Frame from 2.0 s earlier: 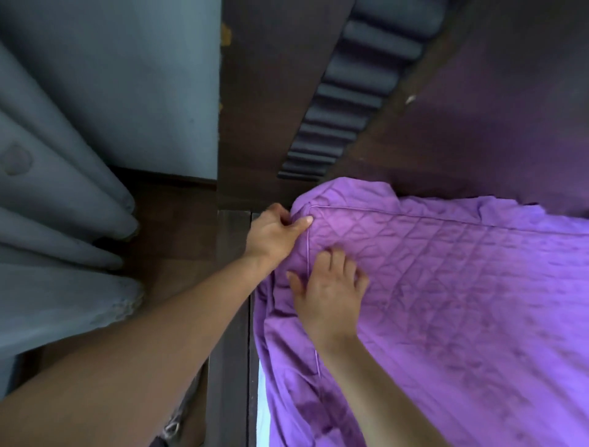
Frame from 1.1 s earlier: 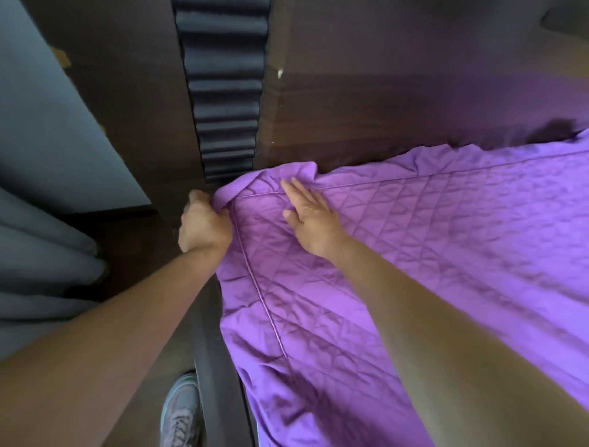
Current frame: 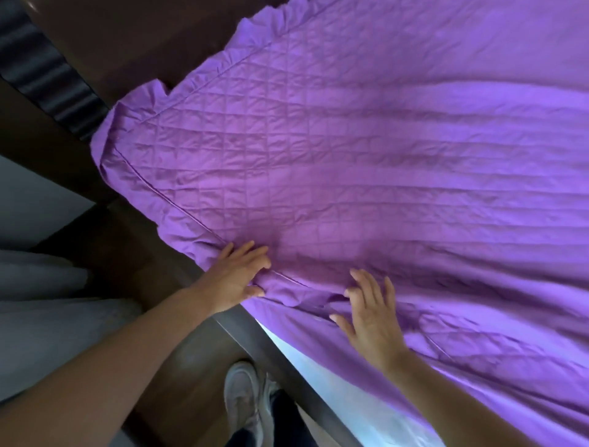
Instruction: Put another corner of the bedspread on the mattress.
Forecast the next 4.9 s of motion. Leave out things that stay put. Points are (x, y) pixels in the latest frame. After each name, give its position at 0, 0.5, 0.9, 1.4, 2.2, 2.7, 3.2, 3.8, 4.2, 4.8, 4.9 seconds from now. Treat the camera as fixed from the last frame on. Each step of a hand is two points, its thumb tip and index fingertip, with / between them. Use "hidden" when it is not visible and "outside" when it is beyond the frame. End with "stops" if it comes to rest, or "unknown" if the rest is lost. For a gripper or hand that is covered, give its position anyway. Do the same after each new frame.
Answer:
purple quilted bedspread: (414, 166) (441, 186) (443, 201) (457, 204) (467, 245) (484, 240) (525, 243) outside outside outside outside
left hand: (265, 290)/(270, 263) (270, 273)/(287, 255) (274, 287)/(283, 282) (277, 285)/(311, 267) (261, 340)/(261, 347) (343, 367)/(367, 341) (411, 381)/(437, 359) outside/(541, 430) outside outside outside
right hand: (335, 313)/(347, 298) (375, 322)/(376, 314) (377, 339)/(379, 331) (392, 367)/(385, 359) (391, 435)/(388, 430) (410, 404)/(401, 370) outside/(451, 407) outside outside outside outside

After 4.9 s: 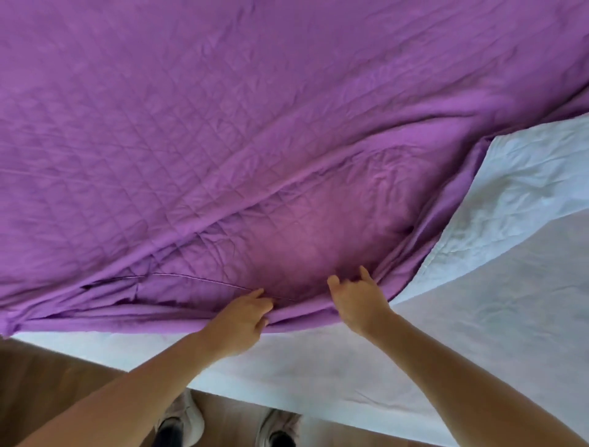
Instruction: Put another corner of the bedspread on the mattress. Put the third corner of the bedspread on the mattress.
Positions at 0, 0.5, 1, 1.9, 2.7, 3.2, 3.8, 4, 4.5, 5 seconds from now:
purple quilted bedspread: (221, 129) (224, 154) (219, 166) (244, 171) (430, 102) stops
left hand: (267, 310)/(270, 306) (253, 323)/(260, 311) (270, 375)/(271, 372) (299, 346)/(315, 316) (400, 350)/(412, 322) outside outside outside outside outside
right hand: (351, 311)/(344, 295) (341, 318)/(346, 299) (355, 381)/(350, 359) (366, 333)/(358, 308) (446, 398)/(450, 349) outside outside outside outside outside

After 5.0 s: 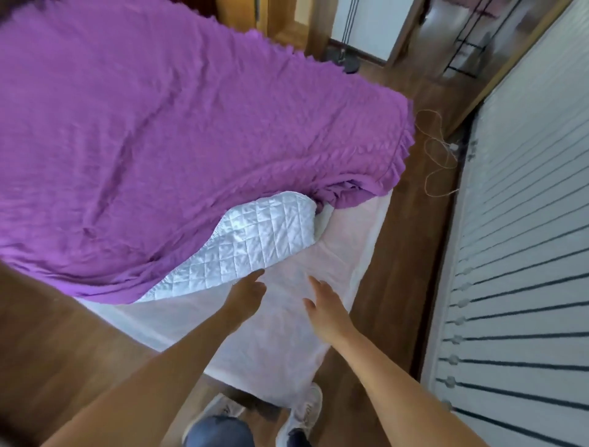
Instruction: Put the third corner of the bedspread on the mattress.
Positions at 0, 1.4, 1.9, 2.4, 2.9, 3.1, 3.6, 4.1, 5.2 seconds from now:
purple quilted bedspread: (156, 129) (233, 161) (238, 202) (234, 235) (222, 221) (224, 224) (232, 257) (227, 270) (244, 313)
left hand: (260, 283)/(263, 268) (256, 245)/(239, 224) (263, 287)/(260, 274) (264, 350)/(265, 346) (239, 289)/(231, 268) (241, 287)/(232, 269) (243, 344)/(243, 340) (226, 376)/(234, 365) (244, 412)/(244, 409)
right hand: (304, 295)/(309, 272) (307, 250)/(295, 247) (318, 289)/(306, 277) (304, 325)/(305, 322) (277, 272)/(270, 250) (273, 276)/(271, 258) (296, 324)/(303, 317) (306, 341)/(302, 325) (330, 386)/(321, 379)

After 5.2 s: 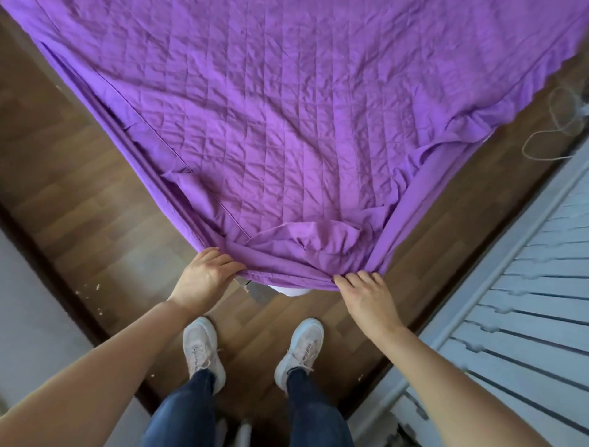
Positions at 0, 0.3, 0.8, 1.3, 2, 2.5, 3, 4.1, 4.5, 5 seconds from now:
purple quilted bedspread: (294, 97) (292, 118) (293, 139) (292, 108) (273, 174) (254, 233) (253, 235) (258, 262) (259, 256) (266, 245)
left hand: (236, 271)/(237, 270) (228, 275)/(231, 270) (245, 267)/(246, 262) (262, 263)/(272, 237) (267, 268)/(273, 255) (256, 291)/(256, 282) (259, 295)/(257, 293) (263, 308)/(264, 303) (270, 309)/(278, 303) (265, 307)/(276, 310)
right hand: (350, 290)/(340, 279) (342, 294)/(332, 275) (342, 282)/(338, 270) (337, 265)/(340, 234) (336, 263)/(330, 252) (330, 286)/(324, 277) (330, 291)/(324, 288) (299, 302)/(302, 299) (320, 296)/(316, 290) (326, 304)/(318, 305)

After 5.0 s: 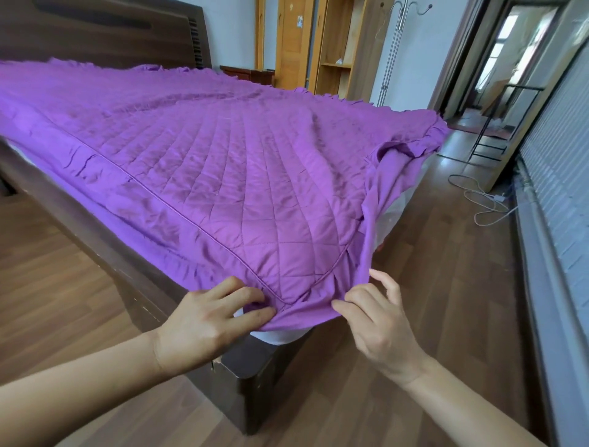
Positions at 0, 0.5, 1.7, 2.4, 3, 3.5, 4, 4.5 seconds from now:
purple quilted bedspread: (239, 143) (243, 137) (249, 146) (253, 146) (263, 156) (243, 157) stops
left hand: (251, 309)/(272, 309) (272, 235)/(295, 223) (239, 280)/(235, 279) (302, 260)/(313, 236) (254, 314)/(278, 297) (244, 323)/(266, 310) (251, 337)/(250, 349) (261, 383)/(272, 365)
right hand: (355, 292)/(342, 296) (346, 227)/(345, 228) (354, 258)/(358, 244) (371, 254)/(367, 260) (364, 333)/(356, 316) (351, 361)/(345, 358) (344, 360)/(338, 352) (363, 367)/(344, 343)

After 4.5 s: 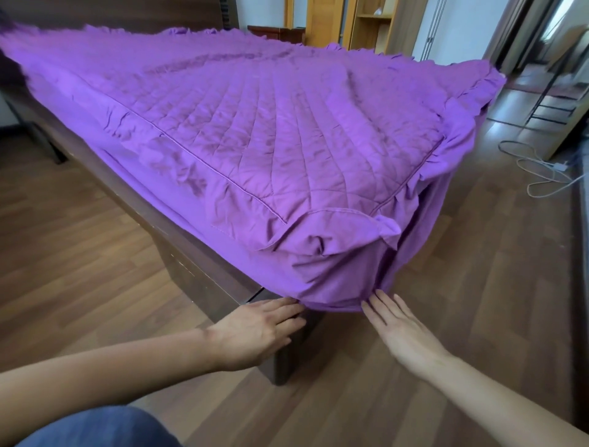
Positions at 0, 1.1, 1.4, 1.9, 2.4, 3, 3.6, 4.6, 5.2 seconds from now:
purple quilted bedspread: (271, 111) (248, 90) (251, 76) (255, 79) (252, 78) (255, 82) (282, 98) (311, 73) (314, 85)
left hand: (292, 335)/(302, 321) (368, 211)/(366, 207) (306, 169)/(312, 167) (319, 164)/(326, 153) (322, 169)/(323, 173) (250, 110)/(242, 121) (310, 116)/(307, 108) (297, 132)/(294, 127) (296, 130)/(292, 126)
right hand: (396, 330)/(375, 307) (401, 225)/(405, 235) (388, 170)/(387, 181) (382, 142)/(391, 128) (316, 156)/(315, 139) (303, 141)/(305, 122) (325, 110)/(337, 97) (339, 129)/(349, 130) (339, 129)/(347, 131)

